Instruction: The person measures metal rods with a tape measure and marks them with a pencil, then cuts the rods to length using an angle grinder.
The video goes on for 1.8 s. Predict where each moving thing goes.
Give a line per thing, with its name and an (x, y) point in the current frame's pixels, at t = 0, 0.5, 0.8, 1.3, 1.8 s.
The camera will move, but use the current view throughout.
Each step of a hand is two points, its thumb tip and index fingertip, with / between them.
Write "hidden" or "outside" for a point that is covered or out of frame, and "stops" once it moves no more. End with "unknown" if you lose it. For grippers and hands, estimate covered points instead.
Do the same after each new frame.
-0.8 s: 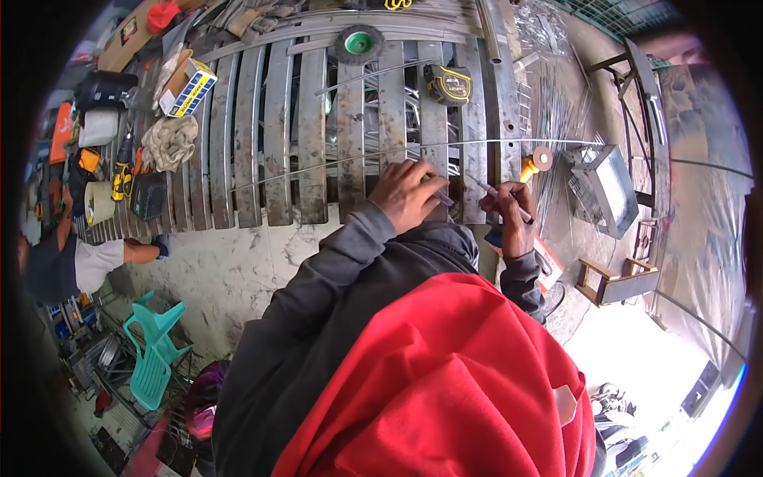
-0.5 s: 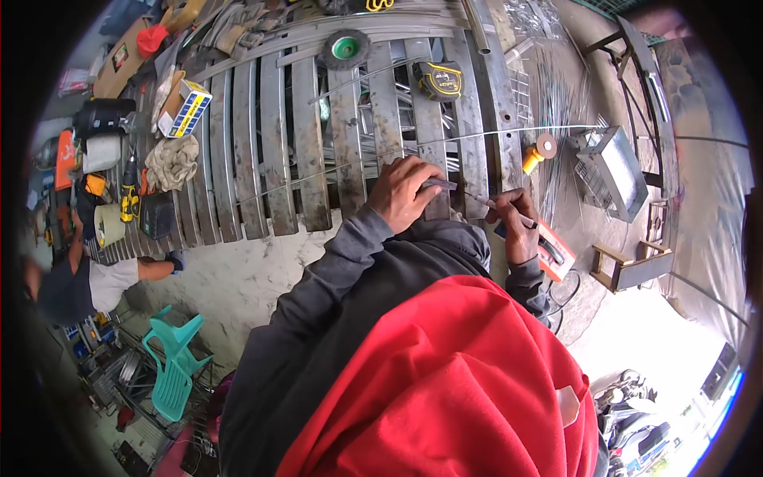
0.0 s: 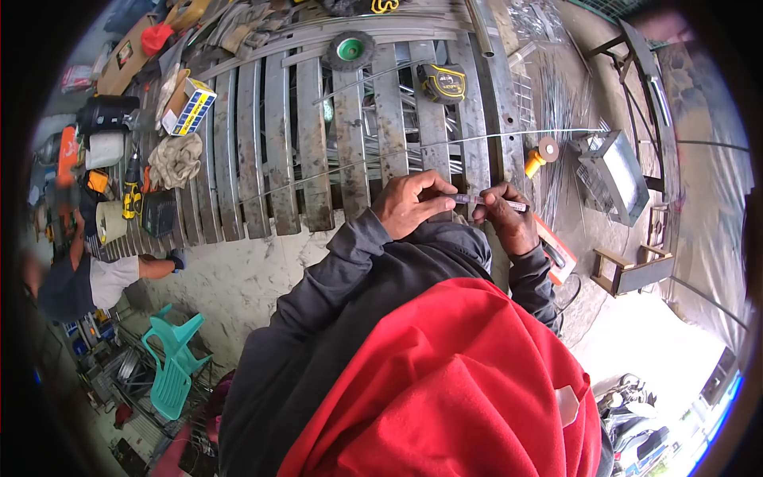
silver marker pen: (498, 203) (476, 181) (340, 92) (321, 81) (302, 92)
dark marker cap: (457, 198) (437, 184) (309, 100) (293, 87) (284, 95)
left hand: (451, 205)/(449, 193) (425, 192)/(426, 180) (309, 105)/(307, 95) (300, 94)/(293, 79) (281, 250)/(278, 248)
right hand: (490, 194)/(485, 199) (459, 181)/(454, 170) (474, 159)/(467, 149) (559, 174)/(547, 169) (529, 187)/(534, 188)

